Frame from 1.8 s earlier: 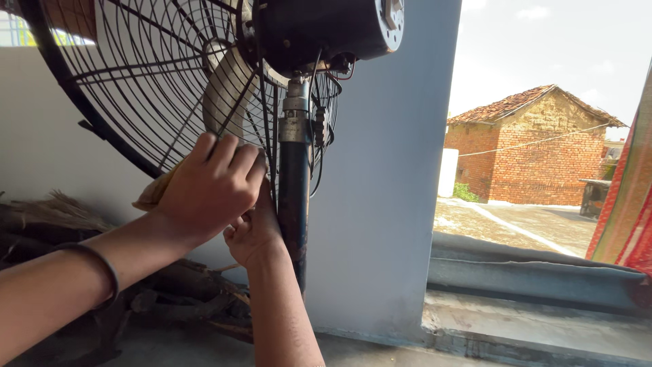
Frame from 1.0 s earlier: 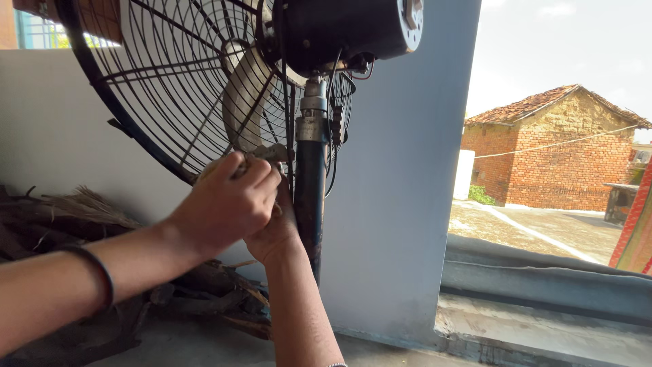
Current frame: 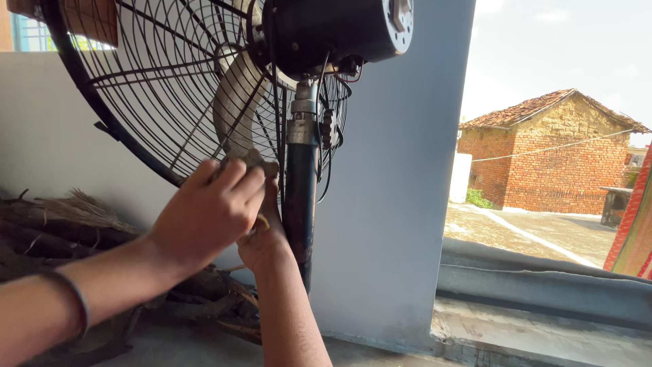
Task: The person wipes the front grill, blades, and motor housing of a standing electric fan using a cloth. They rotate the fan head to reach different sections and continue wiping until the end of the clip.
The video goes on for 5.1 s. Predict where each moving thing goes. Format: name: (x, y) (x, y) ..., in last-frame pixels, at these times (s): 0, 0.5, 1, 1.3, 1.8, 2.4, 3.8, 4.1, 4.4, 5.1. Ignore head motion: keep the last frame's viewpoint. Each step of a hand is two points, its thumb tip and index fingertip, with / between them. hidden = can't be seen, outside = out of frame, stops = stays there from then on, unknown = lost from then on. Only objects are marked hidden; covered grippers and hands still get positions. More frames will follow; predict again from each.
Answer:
yellow checked cloth: (255, 165) (291, 127) (265, 148) (285, 133) (245, 192) (334, 245) outside outside outside outside
black pedestal fan: (260, 56) (266, 58) (258, 67) (269, 72) (259, 76) (252, 70) (243, 66) (252, 68) (269, 69) (271, 80)
left hand: (243, 199)/(243, 193) (264, 125)/(266, 111) (258, 170)/(257, 159) (261, 125)/(259, 120) (246, 222)/(267, 205) (330, 287)/(339, 211) outside outside outside outside
right hand: (271, 183)/(244, 187) (279, 173)/(253, 194) (268, 190)/(246, 191) (269, 177)/(245, 198) (262, 201)/(236, 188) (351, 205)/(311, 217) outside (316, 13)/outside (329, 14)/outside outside/(375, 6)

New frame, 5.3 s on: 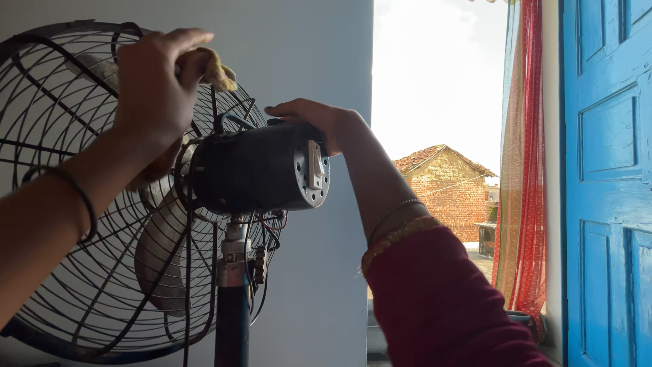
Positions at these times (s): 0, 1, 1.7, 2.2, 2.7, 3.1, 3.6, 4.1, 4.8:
yellow checked cloth: (204, 71) (184, 163) (194, 198) (194, 179) (243, 109) (263, 116) (260, 111) (251, 115) (255, 129)
black pedestal fan: (194, 178) (195, 185) (219, 187) (224, 163) (208, 174) (224, 178) (217, 180) (227, 179) (211, 191)
left hand: (205, 52)/(206, 36) (237, 119)/(245, 117) (244, 121)/(246, 115) (232, 96)/(241, 89) (239, 101)/(241, 92) (257, 105)/(258, 102) (256, 106)/(262, 106) (249, 108)/(252, 100) (255, 128)/(253, 127)
right hand: (273, 108)/(274, 132) (277, 121)/(272, 133) (273, 117)/(269, 127) (240, 135)/(301, 90) (283, 140)/(301, 112) (310, 148)/(312, 122) (285, 161)/(290, 116) (278, 162)/(290, 110) (257, 198)/(274, 143)

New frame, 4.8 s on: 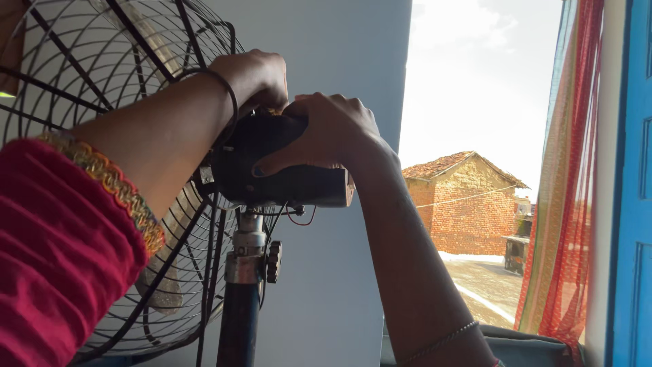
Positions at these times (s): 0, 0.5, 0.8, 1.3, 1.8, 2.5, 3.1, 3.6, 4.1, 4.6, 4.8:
yellow checked cloth: (270, 108) (256, 82) (249, 97) (253, 98) (283, 106) (322, 210) (304, 211) (308, 255) (328, 195) (183, 234) (206, 240)
black pedestal fan: (219, 168) (170, 161) (174, 161) (154, 158) (168, 154) (211, 153) (176, 149) (176, 150) (217, 152) (187, 161) (207, 165)
left hand: (270, 108)/(268, 106) (255, 105)/(257, 88) (260, 129)/(257, 93) (229, 106)/(226, 84) (265, 119)/(260, 100) (311, 67)/(364, 89) (299, 105)/(298, 98) (285, 97)/(281, 92) (217, 75)/(255, 88) (140, 53)/(167, 89) (155, 33)/(187, 74)
right hand: (265, 178)/(288, 122) (292, 110)/(283, 94) (308, 112)/(301, 109) (311, 112)/(299, 102) (336, 110)/(310, 93) (360, 124)/(382, 76) (327, 110)/(310, 90) (335, 128)/(323, 83) (305, 78)/(289, 94) (192, 102)/(200, 70) (208, 99)/(212, 71)

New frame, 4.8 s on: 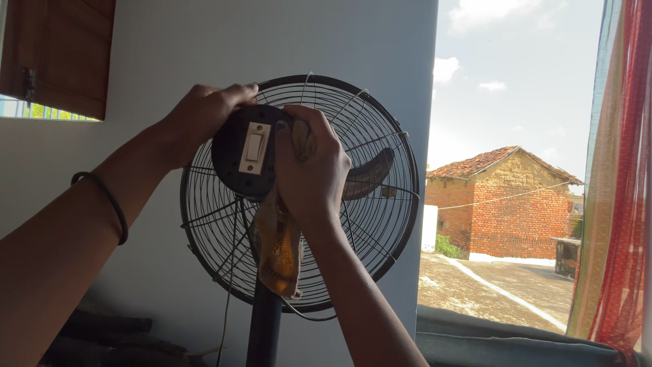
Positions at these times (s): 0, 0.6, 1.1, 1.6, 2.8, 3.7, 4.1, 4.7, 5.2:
yellow checked cloth: (280, 234) (308, 163) (242, 151) (164, 118) (138, 182) (180, 190) (181, 179) (271, 161) (170, 178)
black pedestal fan: (273, 178) (331, 185) (310, 174) (309, 173) (291, 174) (294, 172) (302, 165) (301, 173) (284, 175)
left hand: (248, 87)/(263, 111) (338, 54)/(338, 31) (296, 105)/(282, 99) (250, 95)/(240, 107) (233, 167)/(248, 125) (247, 111)/(237, 106) (254, 153)/(257, 142) (262, 172)/(275, 142) (248, 153)/(251, 136)
right hand: (284, 132)/(286, 112) (394, 61)/(376, 43) (262, 201)/(299, 113) (193, 191)/(270, 105) (208, 194)/(269, 126) (214, 200)/(276, 128) (233, 191)/(280, 132) (240, 206)/(285, 138) (237, 212)/(284, 134)

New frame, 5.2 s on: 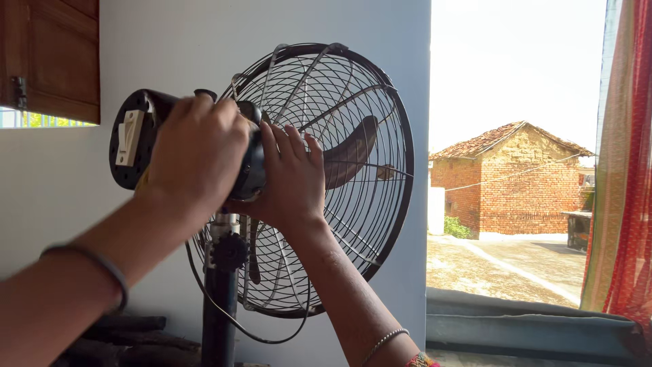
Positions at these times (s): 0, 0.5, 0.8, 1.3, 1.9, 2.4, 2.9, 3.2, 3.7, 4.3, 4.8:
yellow checked cloth: (146, 178) (213, 212) (255, 143) (213, 247) (211, 241) (180, 228) (193, 135) (224, 135) (223, 152) (210, 190) (234, 137)
black pedestal fan: (270, 168) (271, 171) (270, 170) (268, 174) (272, 175) (268, 184) (264, 176) (272, 173) (277, 164) stops
left hand: (229, 147)/(232, 128) (252, 125)/(249, 128) (247, 179)/(264, 149) (258, 146)/(256, 138) (262, 141)/(255, 135) (216, 118)/(239, 104) (226, 98)/(236, 96) (240, 102)/(228, 82) (251, 99)/(243, 81) (267, 103)/(265, 95) (237, 93)/(233, 75)
right hand: (225, 211)/(268, 125) (239, 216)/(266, 130) (258, 213)/(280, 135) (259, 220)/(280, 141) (263, 216)/(283, 133) (254, 151)/(288, 101) (232, 110)/(244, 110) (246, 112)/(249, 108) (254, 108)/(258, 113) (253, 113)/(295, 92) (260, 107)/(282, 91)

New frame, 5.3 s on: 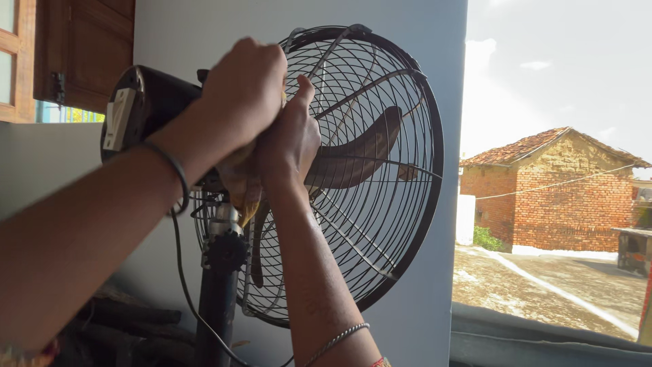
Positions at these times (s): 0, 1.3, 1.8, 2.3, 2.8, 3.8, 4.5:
yellow checked cloth: (241, 178) (260, 129) (253, 145) (252, 205) (177, 148) (134, 147) (107, 155)
black pedestal fan: (285, 163) (297, 172) (295, 165) (291, 160) (275, 163) (294, 157) (303, 159)
left hand: (276, 86)/(274, 83) (274, 100)/(264, 80) (274, 71)/(268, 58) (275, 113)/(275, 99) (207, 56)/(203, 43) (194, 66)/(188, 71) (183, 65)/(183, 102)
right hand: (268, 107)/(305, 79) (328, 89)/(270, 115) (328, 85)/(271, 119) (266, 113)/(293, 89) (179, 191)/(221, 73) (169, 188)/(205, 68) (173, 185)/(211, 67)

